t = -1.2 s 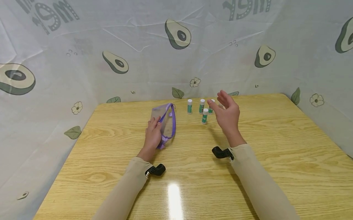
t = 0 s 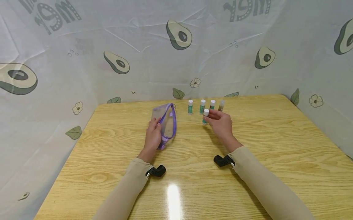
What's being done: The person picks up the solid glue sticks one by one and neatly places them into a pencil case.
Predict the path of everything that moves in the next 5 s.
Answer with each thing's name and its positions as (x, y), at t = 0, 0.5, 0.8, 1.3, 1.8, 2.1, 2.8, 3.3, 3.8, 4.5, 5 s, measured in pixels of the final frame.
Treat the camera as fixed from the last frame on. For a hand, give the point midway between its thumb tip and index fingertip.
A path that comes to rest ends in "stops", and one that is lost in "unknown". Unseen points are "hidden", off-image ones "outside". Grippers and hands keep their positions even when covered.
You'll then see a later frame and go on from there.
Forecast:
green glue stick with white cap: (205, 117) (205, 117) (205, 116) (202, 111) (197, 106) (194, 104) (185, 102) (180, 101) (176, 103) (174, 108) (173, 111)
right hand: (209, 114) (208, 115) (207, 115) (204, 109) (200, 104) (196, 101) (188, 100) (183, 99) (179, 100) (177, 104) (177, 108)

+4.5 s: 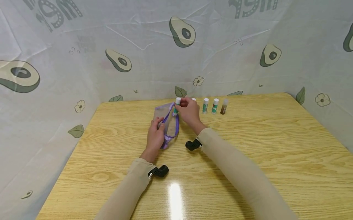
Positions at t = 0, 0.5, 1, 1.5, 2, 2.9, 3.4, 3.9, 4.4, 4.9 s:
green glue stick with white cap: (176, 107) (176, 110) (175, 114) (173, 115) (168, 119) stops
right hand: (180, 103) (180, 107) (180, 111) (178, 112) (178, 113) (182, 98) (188, 95) (196, 91) (206, 88) (219, 84)

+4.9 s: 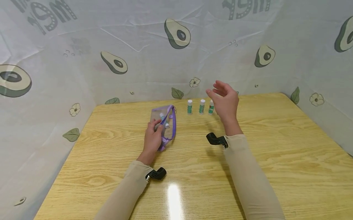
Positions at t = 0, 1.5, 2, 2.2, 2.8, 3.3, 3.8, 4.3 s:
brown glue stick with gray cap: (220, 108) (220, 108) (220, 108) (221, 108) (221, 108) (221, 107) (222, 103) (222, 97)
right hand: (214, 85) (227, 95) (225, 102) (224, 104) (224, 106) (225, 105) (226, 99) (226, 92)

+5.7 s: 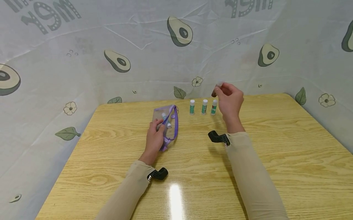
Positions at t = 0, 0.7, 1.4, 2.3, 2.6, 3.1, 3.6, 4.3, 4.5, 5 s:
brown glue stick with gray cap: (217, 90) (203, 93) (191, 92) (182, 94) (180, 97) (178, 104) (177, 110) (177, 114) stops
right hand: (220, 85) (206, 89) (194, 88) (184, 90) (183, 95) (181, 103) (180, 108) (180, 112) stops

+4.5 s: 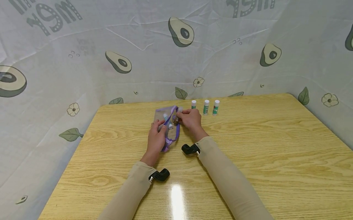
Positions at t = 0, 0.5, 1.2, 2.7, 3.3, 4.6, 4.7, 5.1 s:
brown glue stick with gray cap: (178, 115) (176, 116) (176, 117) (172, 122) stops
right hand: (181, 113) (181, 113) (183, 112) (180, 110) (183, 97) (212, 86) (215, 85) (224, 84)

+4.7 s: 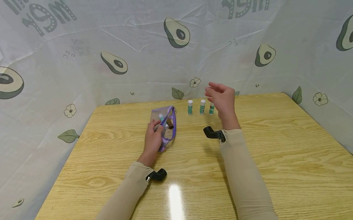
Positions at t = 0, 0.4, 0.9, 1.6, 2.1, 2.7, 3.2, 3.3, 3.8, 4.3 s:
green glue stick with white cap: (212, 108) (212, 108) (212, 108) (212, 108) (212, 108) (212, 107) (213, 105) (213, 103) (214, 97) (214, 91)
right hand: (211, 86) (220, 85) (224, 84) (220, 95) (217, 101) (215, 104) (216, 101) (216, 100) (218, 93) (218, 88)

